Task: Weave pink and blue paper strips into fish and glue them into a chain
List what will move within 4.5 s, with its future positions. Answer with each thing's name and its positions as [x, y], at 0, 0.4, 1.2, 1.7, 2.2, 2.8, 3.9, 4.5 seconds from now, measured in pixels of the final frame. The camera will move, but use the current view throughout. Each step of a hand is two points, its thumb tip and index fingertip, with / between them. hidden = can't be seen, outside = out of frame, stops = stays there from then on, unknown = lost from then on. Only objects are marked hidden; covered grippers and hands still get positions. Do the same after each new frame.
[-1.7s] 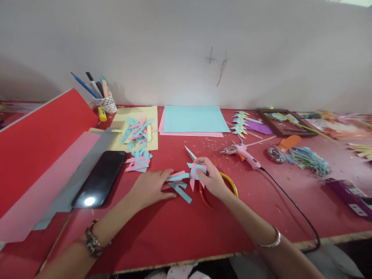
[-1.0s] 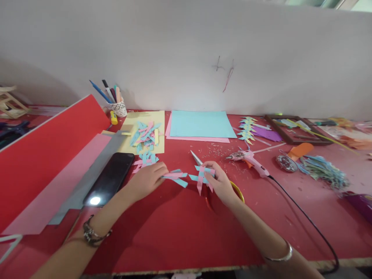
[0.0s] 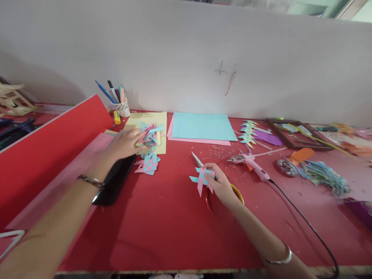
pink and blue woven paper fish: [203, 178] [203, 178] [195, 176] [186, 176] [189, 187] [189, 189] [176, 175] [177, 173]
pink and blue woven paper fish: [148, 164] [148, 164] [151, 168] [151, 166] [149, 172] [146, 167] stops
pink and blue woven paper fish: hidden hidden hidden [147, 176] [144, 185] [143, 180] [158, 186] [159, 186]
pink and blue woven paper fish: hidden hidden [150, 174] [154, 198] [154, 198] [159, 196] [164, 195] [164, 195]
right hand: [204, 175]/[203, 171] [204, 176]/[202, 171] [201, 176]/[197, 170] [189, 170]/[189, 172] [193, 178]/[191, 182] [190, 178]/[189, 181] [177, 176]/[177, 185] [180, 174]/[183, 188]

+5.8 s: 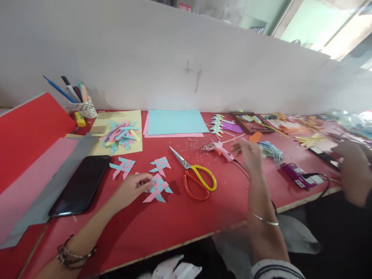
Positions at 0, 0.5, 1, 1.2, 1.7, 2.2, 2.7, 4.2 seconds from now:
left hand: [156, 182]/[152, 188] [156, 183]/[155, 188] [155, 182]/[154, 187] [155, 183]/[155, 188] [156, 182]/[155, 188] [156, 182]/[156, 188] [156, 183]/[155, 189] [150, 173]/[153, 173]
right hand: [239, 139]/[229, 147] [240, 146]/[242, 142] [244, 144]/[247, 141] unknown

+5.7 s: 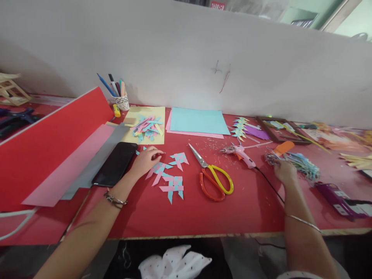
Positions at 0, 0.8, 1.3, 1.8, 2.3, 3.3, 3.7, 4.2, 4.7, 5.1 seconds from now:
small round container of craft eyes: [273, 159] [274, 158] [201, 161] [173, 163] [169, 161] stops
left hand: [159, 156]/[163, 156] [159, 154]/[162, 155] [177, 158]/[182, 162] [172, 163]/[176, 162] [167, 159]/[172, 159] stops

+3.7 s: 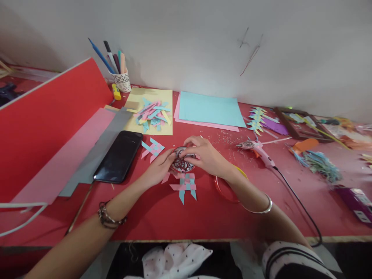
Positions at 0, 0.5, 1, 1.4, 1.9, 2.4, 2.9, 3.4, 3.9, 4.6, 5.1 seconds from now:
small round container of craft eyes: [183, 160] [183, 160] [183, 161] [183, 160] [182, 160] [182, 160] [183, 160] [181, 158] [161, 145] [169, 151] [170, 152]
left hand: [178, 153]/[183, 154] [178, 153]/[183, 154] [177, 154]/[183, 155] [177, 153]/[184, 154] [177, 153]/[184, 153] [177, 153]/[184, 152] [178, 154]/[183, 154] [174, 150]/[179, 151] [154, 140]/[156, 141] [167, 145]/[168, 145] [167, 145]/[167, 149]
right hand: [184, 158]/[180, 159] [184, 158]/[182, 158] [184, 155]/[183, 159] [186, 160]/[180, 158] [186, 158]/[185, 162] [186, 155]/[185, 159] [185, 152]/[182, 155] [195, 141]/[195, 140] [180, 143]/[176, 145] [176, 144]/[170, 144] [177, 144]/[177, 148]

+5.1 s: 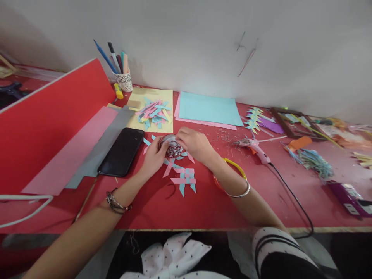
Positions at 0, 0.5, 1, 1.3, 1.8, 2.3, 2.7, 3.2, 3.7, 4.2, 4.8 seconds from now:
small round container of craft eyes: [171, 146] [165, 140] [166, 142] [165, 141] [163, 140] [169, 143] [170, 144] [167, 143] [163, 139] [160, 135] [165, 138]
left hand: [169, 141]/[168, 145] [158, 136]/[160, 137] [160, 137]/[162, 137] [158, 136]/[161, 136] [156, 135]/[158, 136] [164, 139]/[166, 138] [163, 139]/[167, 140] [159, 137]/[162, 139] [155, 135]/[158, 137] [155, 134]/[155, 136] [162, 135]/[162, 137]
right hand: [178, 140]/[177, 144] [185, 137]/[184, 138] [182, 131]/[179, 134] [182, 135]/[180, 136] [184, 139]/[182, 140] [178, 143]/[175, 142] [179, 142]/[177, 144] [187, 139]/[184, 139] [192, 132]/[192, 133] [185, 129]/[183, 133] [183, 130]/[180, 127]

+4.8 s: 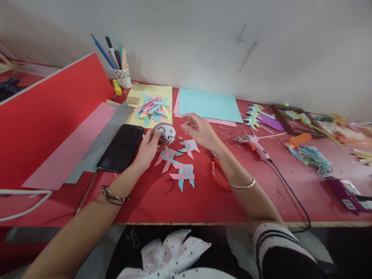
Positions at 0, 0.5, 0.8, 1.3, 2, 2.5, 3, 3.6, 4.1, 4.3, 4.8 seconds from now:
small round container of craft eyes: [164, 134] [163, 136] [166, 137] [168, 144] [175, 145] [178, 140] [186, 151] [194, 158] [266, 137] [294, 149] hidden
thin dark curved strip: [171, 185] [169, 188] [167, 191] [183, 189] [193, 165] hidden hidden hidden hidden hidden hidden
left hand: [161, 131]/[161, 133] [156, 131]/[158, 135] [160, 131]/[162, 135] [160, 137]/[162, 140] [167, 137]/[171, 141] [171, 132]/[174, 136] [180, 142]/[181, 143] [189, 151]/[187, 149] [191, 150]/[180, 155] [191, 151]/[181, 156] [175, 137]/[168, 145]
right hand: [182, 126]/[180, 123] [170, 192]/[166, 190] [170, 190]/[168, 189] [182, 184]/[188, 184] [199, 153]/[192, 168] [205, 142]/[198, 155] [208, 147]/[201, 144] [186, 175]/[189, 144] [252, 138]/[271, 125] [280, 146]/[302, 141] [298, 142]/[301, 139]

